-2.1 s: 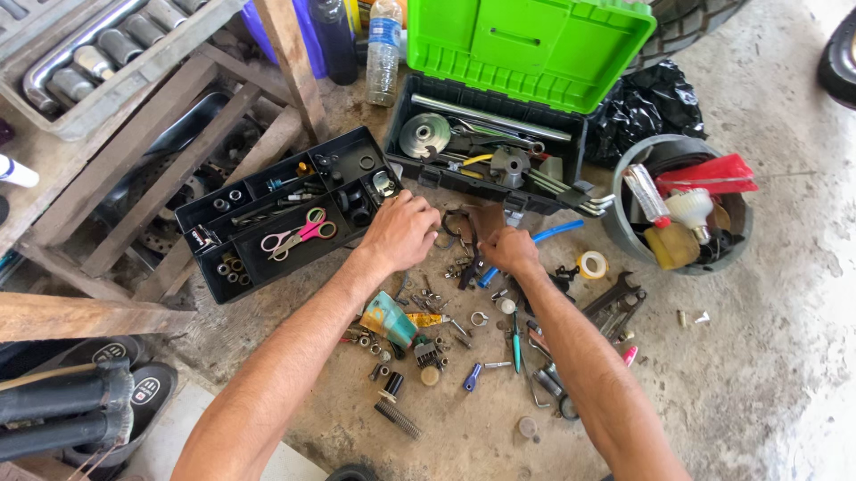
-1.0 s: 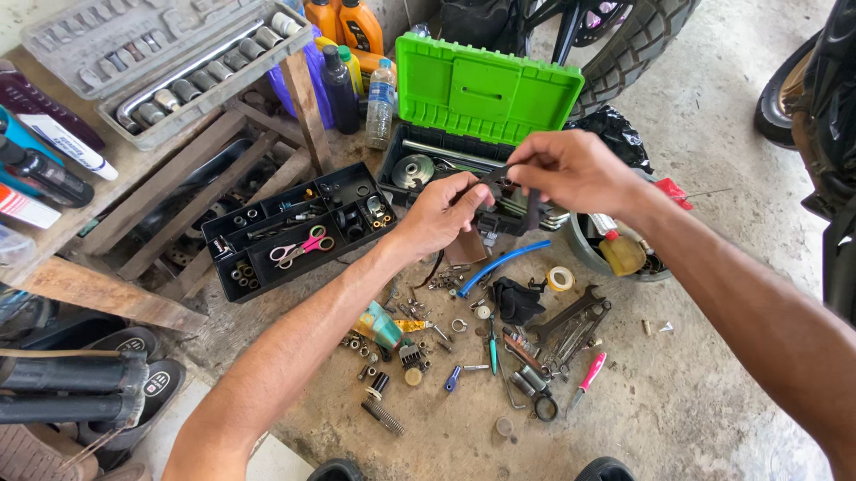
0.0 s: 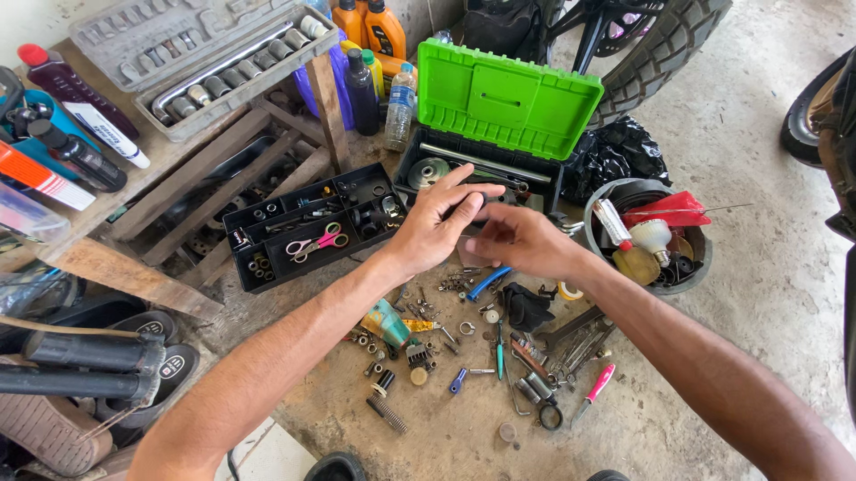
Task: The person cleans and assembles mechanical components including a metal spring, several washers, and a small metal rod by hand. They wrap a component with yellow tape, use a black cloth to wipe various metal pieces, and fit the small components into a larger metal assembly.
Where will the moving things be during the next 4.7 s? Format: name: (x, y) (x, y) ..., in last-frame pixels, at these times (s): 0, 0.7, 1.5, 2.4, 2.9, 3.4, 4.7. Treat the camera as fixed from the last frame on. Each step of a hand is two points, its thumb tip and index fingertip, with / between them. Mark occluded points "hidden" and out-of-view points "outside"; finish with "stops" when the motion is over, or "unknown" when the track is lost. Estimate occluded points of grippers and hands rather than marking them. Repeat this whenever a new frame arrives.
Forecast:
dark flexible strip: (476, 222) (489, 205) (504, 226) (242, 70) (247, 63) (228, 56) (228, 56)
left hand: (478, 200)/(497, 191) (446, 175)/(472, 172) (465, 237)/(476, 240) (237, 113)/(232, 104) (237, 105)/(237, 92) (257, 119)/(257, 105) (419, 138)/(421, 129)
right hand: (472, 248)/(463, 221) (495, 241)/(499, 249) (548, 201)/(534, 208) (356, 100)/(344, 95) (323, 91)/(319, 88) (339, 97)/(344, 89) (504, 161)/(500, 152)

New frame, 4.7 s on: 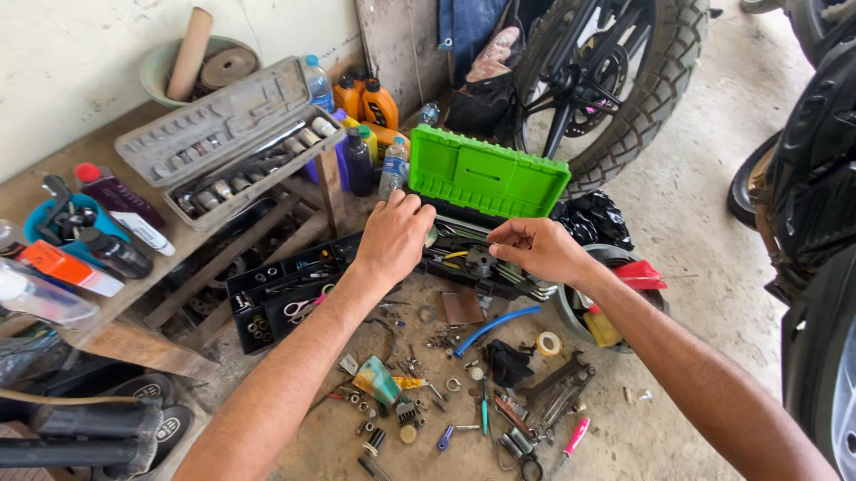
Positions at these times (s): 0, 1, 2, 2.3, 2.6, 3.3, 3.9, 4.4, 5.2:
brown sandpaper piece: (461, 307) (461, 307) (472, 314) (493, 303) (505, 303) (493, 305) (472, 318) (476, 342) (452, 323)
left hand: (423, 230)/(424, 224) (458, 312)/(464, 294) (476, 304)/(469, 297) (496, 286)/(482, 282) (503, 276)/(489, 287) (487, 304)/(471, 302) (466, 308)/(445, 300) (470, 336)/(450, 332) (440, 320)/(425, 336)
right hand: (495, 252)/(492, 242) (502, 326)/(501, 319) (499, 329)/(499, 313) (512, 314)/(502, 291) (525, 309)/(513, 306) (506, 291)/(493, 291) (481, 298)/(486, 298) (482, 324)/(475, 322) (460, 330)/(453, 328)

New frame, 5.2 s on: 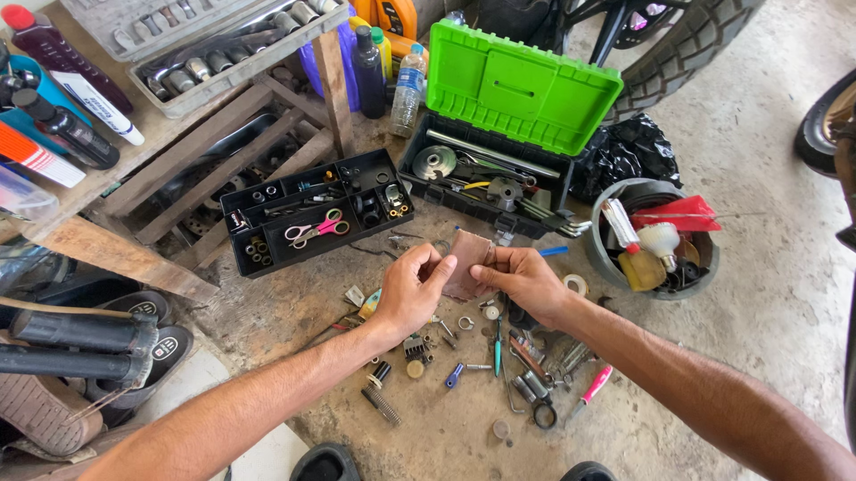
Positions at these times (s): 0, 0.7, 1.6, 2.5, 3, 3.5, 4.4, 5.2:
brown sandpaper piece: (467, 265) (407, 200) (382, 170) (376, 167) (372, 174) stops
blue hose: (551, 251) (551, 251) (551, 251) (551, 251) (551, 251) (551, 251) (551, 251) (518, 220)
left hand: (453, 260)/(435, 277) (398, 205)/(390, 202) (382, 187)/(374, 178) (388, 199)/(381, 182) (405, 209)/(398, 196) (427, 254)/(419, 241) (453, 296)/(449, 289) (481, 253)/(471, 252)
right hand: (475, 273)/(467, 272) (421, 206)/(424, 204) (388, 175)/(392, 177) (400, 184)/(405, 182) (444, 201)/(448, 195) (481, 244)/(481, 242) (517, 290)/(521, 288) (516, 275)/(532, 253)

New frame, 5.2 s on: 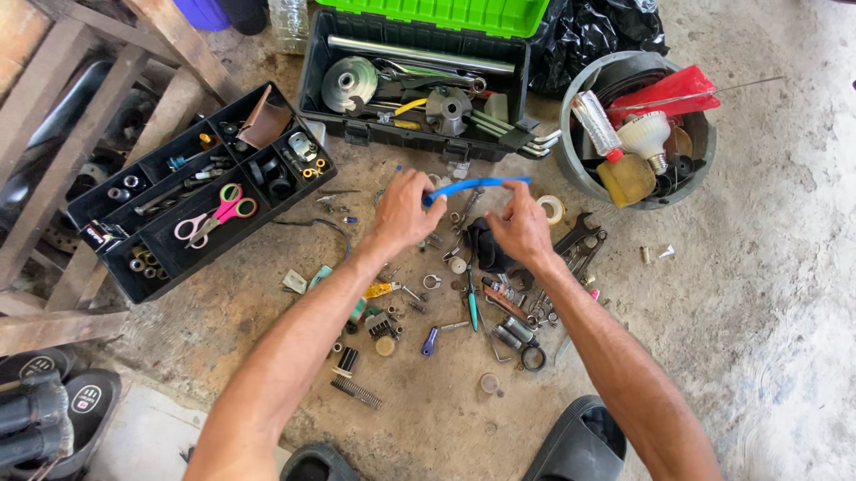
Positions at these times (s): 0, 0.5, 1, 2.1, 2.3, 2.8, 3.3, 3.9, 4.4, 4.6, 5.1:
blue hose: (475, 183) (455, 202) (440, 260) (361, 215) (405, 231) (451, 305) (408, 267) (437, 256) (545, 322) (507, 277) (415, 287)
black cloth: (490, 246) (490, 246) (490, 246) (542, 225) (527, 208) (401, 261) (585, 191) (453, 182) (403, 276) (405, 250) (513, 234)
left hand: (441, 199)/(428, 200) (407, 156)/(391, 149) (425, 234)/(404, 198) (340, 213)/(313, 191) (366, 224)/(339, 205) (375, 271)/(366, 245) (340, 262)/(341, 236) (445, 257)/(433, 245) (363, 256)/(358, 195) (357, 243)/(343, 192) (346, 283)/(309, 246)
right hand: (488, 216)/(504, 185) (487, 219)/(479, 224) (463, 251)/(462, 251) (549, 216)/(552, 223) (534, 216)/(548, 224) (386, 294)/(383, 224) (550, 211)/(557, 178) (429, 177)/(435, 143) (417, 276)/(394, 250) (438, 255)/(408, 235) (519, 249)/(520, 225)

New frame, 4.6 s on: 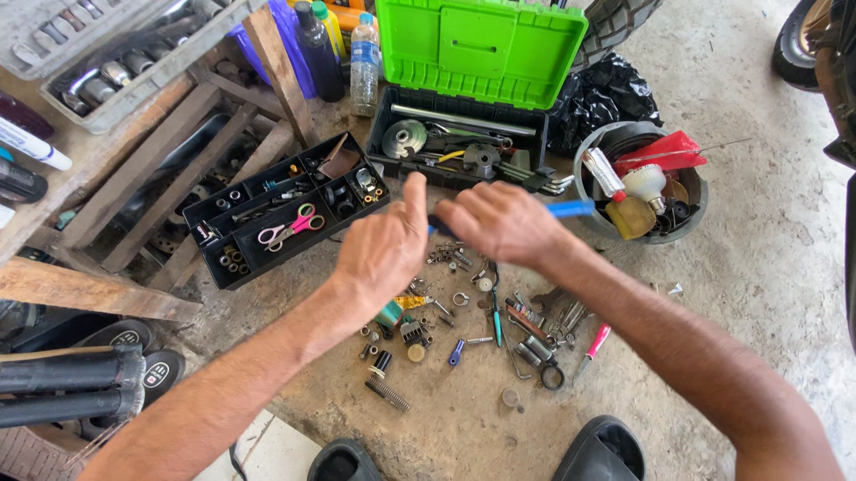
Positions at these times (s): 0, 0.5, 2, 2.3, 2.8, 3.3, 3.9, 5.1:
blue hose: (515, 214) (452, 239) (466, 225) (473, 194) (479, 153) (465, 131) (456, 141) (467, 131)
black cloth: (443, 227) (524, 231) (453, 317) stops
left hand: (410, 217)/(406, 177) (398, 247)/(375, 219) (400, 218)/(388, 206) (434, 192)/(428, 164) (446, 184)/(436, 145) (445, 202)/(436, 171) (442, 208)/(437, 177) (420, 197)/(429, 151)
right hand: (468, 226)/(448, 205) (528, 238)/(528, 216) (517, 253)/(497, 233) (520, 229)/(514, 217) (527, 185)/(525, 175) (504, 151)/(503, 142) (505, 158)/(497, 148) (515, 194)/(521, 181)

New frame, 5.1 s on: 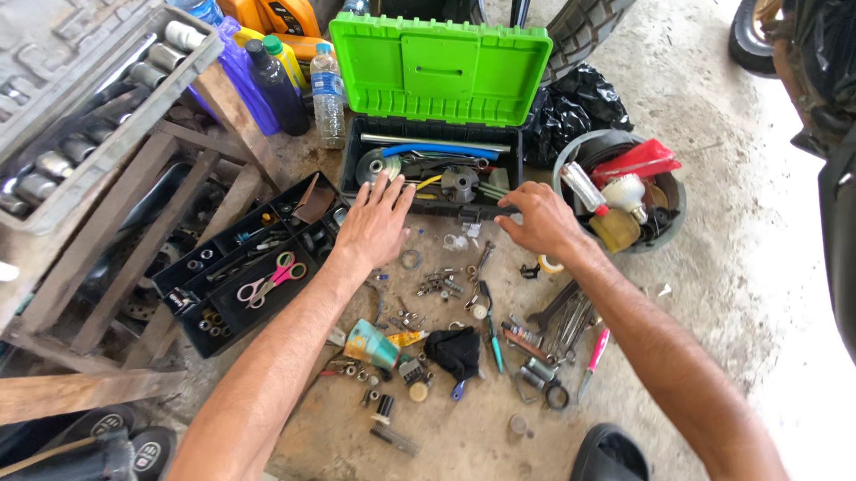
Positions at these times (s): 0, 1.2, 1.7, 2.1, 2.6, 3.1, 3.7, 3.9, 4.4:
black cloth: (453, 351) (453, 351) (453, 351) (453, 351) (453, 351) (453, 351) (474, 338) (530, 311) (455, 344)
large open-end wrench: (552, 307) (552, 307) (552, 307) (554, 287) (532, 282) (461, 279) (419, 313) (421, 317) (445, 298)
left hand: (405, 234)/(408, 185) (481, 299)/(473, 275) (532, 323)/(523, 308) (539, 316)/(525, 299) (520, 298)/(502, 284) (438, 301)/(423, 292) (398, 333)/(381, 330) (402, 338)/(381, 326) (433, 327)/(419, 326)
right hand: (501, 219)/(506, 205) (563, 313)/(557, 287) (592, 310)/(583, 295) (580, 305)/(576, 292) (580, 298)/(575, 286) (508, 327)/(500, 315) (486, 334)/(480, 328) (533, 295)/(523, 292) (450, 351)/(454, 317)

